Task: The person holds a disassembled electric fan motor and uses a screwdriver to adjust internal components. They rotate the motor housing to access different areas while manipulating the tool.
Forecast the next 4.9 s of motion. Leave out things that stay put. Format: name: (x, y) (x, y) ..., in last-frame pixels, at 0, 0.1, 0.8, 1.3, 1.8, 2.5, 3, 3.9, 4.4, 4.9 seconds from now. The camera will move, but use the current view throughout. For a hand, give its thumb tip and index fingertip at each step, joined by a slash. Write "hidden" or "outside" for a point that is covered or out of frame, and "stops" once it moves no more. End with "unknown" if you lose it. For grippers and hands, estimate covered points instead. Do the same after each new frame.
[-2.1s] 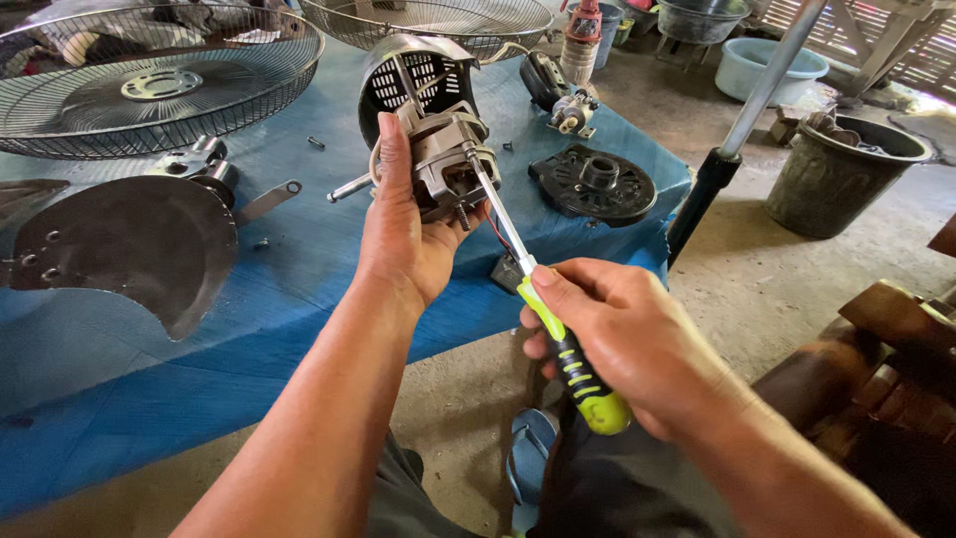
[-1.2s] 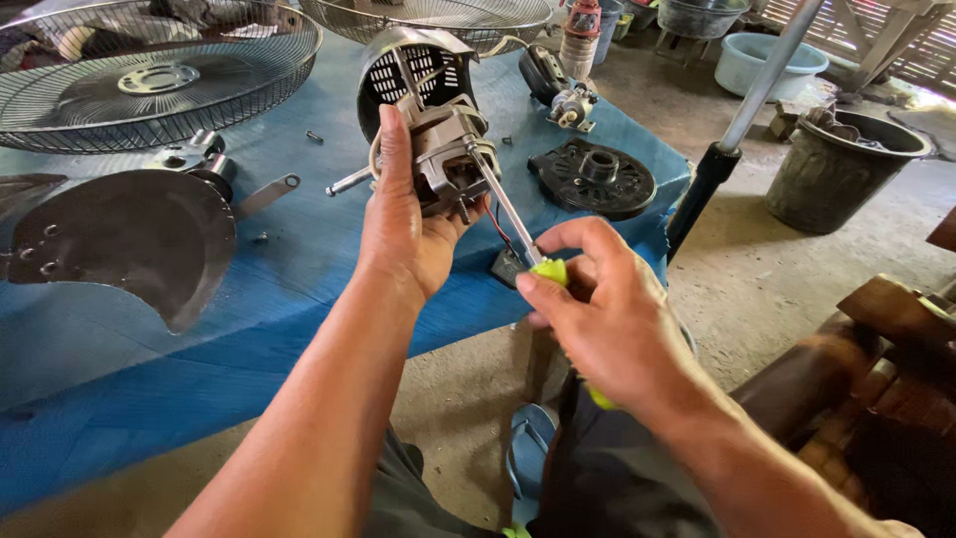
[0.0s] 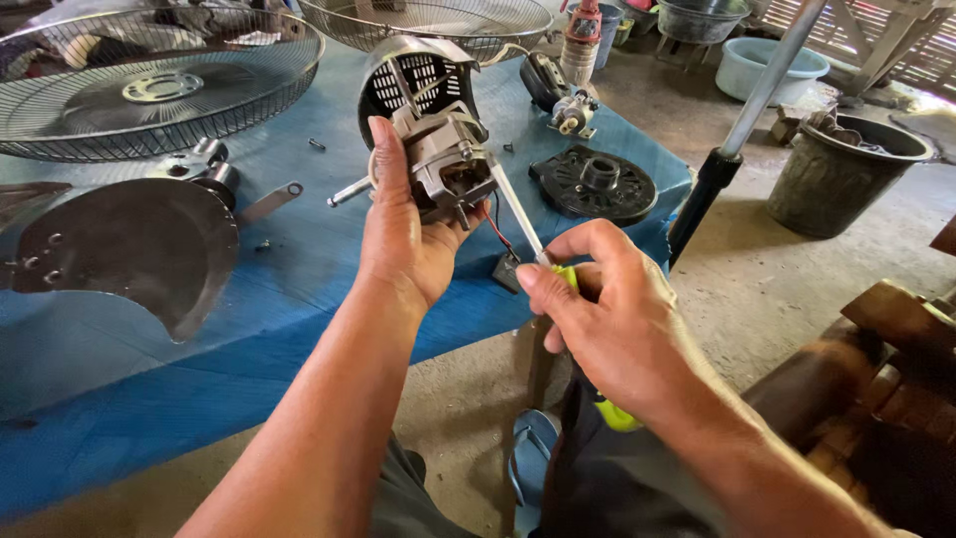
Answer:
green and black screwdriver: (559, 285) (552, 284) (529, 300) (585, 285) (568, 298) (544, 299) (537, 288) (544, 272) (549, 268) (552, 268)
left hand: (370, 132)/(429, 128) (368, 130)/(430, 127) (379, 129)/(435, 132) (362, 133)/(424, 126) (368, 133)/(430, 128) (367, 134)/(432, 130) (386, 127)/(445, 135) (399, 115)/(439, 130) (422, 126)/(445, 131) (420, 126)/(448, 133)
right hand: (518, 267)/(542, 259) (513, 273)/(540, 265) (519, 257)/(513, 275) (568, 187)/(530, 252) (556, 328)/(578, 310) (522, 320)/(549, 299) (526, 312)/(538, 303) (546, 279)/(543, 237) (530, 289)/(536, 239) (528, 284)/(531, 239)

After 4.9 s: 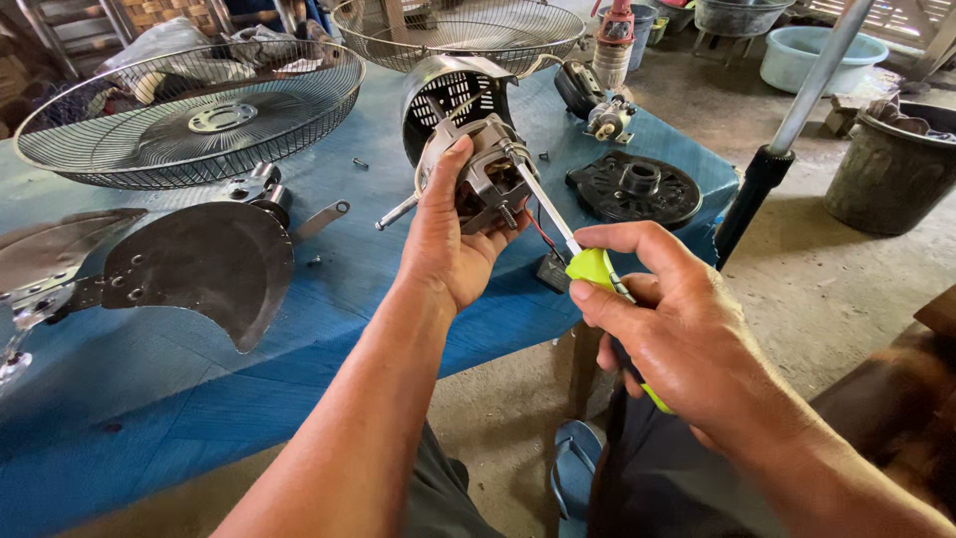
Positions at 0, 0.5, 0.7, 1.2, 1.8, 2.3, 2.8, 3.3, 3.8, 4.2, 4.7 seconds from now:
right hand: (570, 293)/(571, 249) (570, 292)/(564, 232) (568, 294)/(570, 237) (569, 285)/(569, 239) (560, 292)/(555, 234) (570, 289)/(566, 238) (574, 286)/(569, 237) (573, 283)/(569, 234) (568, 299)/(571, 238) (579, 296)/(580, 296) (569, 306)/(589, 250)

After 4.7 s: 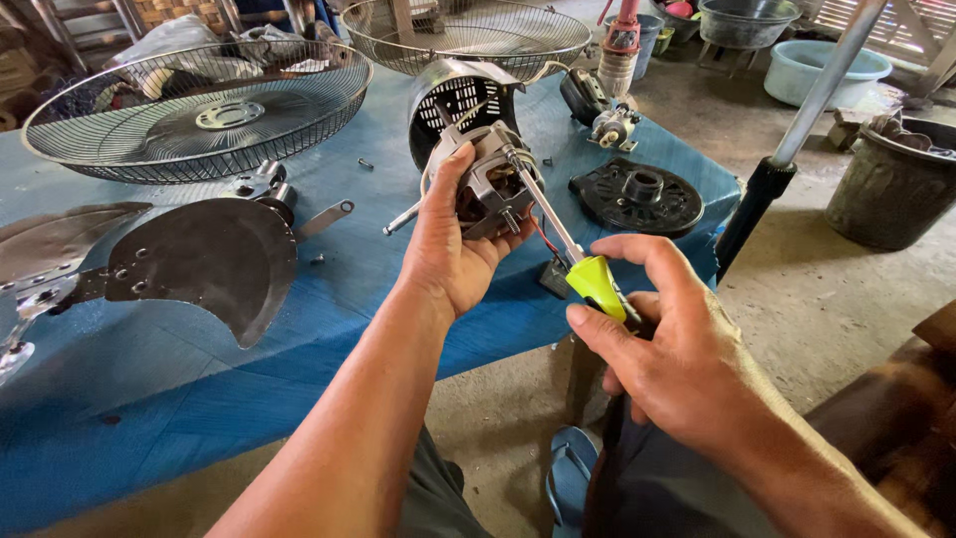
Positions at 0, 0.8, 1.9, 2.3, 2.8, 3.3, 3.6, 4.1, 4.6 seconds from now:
electric fan motor with vented housing: (475, 148) (476, 155) (478, 165) (484, 166) (493, 166) (487, 159) (486, 159) (490, 162) (494, 169)
green and black screwdriver: (595, 285) (601, 290) (603, 297) (620, 311) (601, 315) (587, 175) (593, 207) (617, 260) (651, 294)
left hand: (461, 150)/(492, 157) (467, 153)/(499, 160) (473, 154)/(501, 161) (488, 160)/(506, 162) (494, 168)/(510, 165) (491, 169)/(513, 162) (481, 172)/(506, 167) (472, 171)/(504, 160) (480, 169)/(515, 159)
right hand: (571, 313)/(592, 258) (583, 316)/(589, 251) (582, 322)/(585, 256) (596, 333)/(598, 267) (587, 352)/(584, 278) (554, 206)/(558, 191) (571, 233)/(578, 213) (601, 277)/(606, 269) (633, 313)/(628, 288)

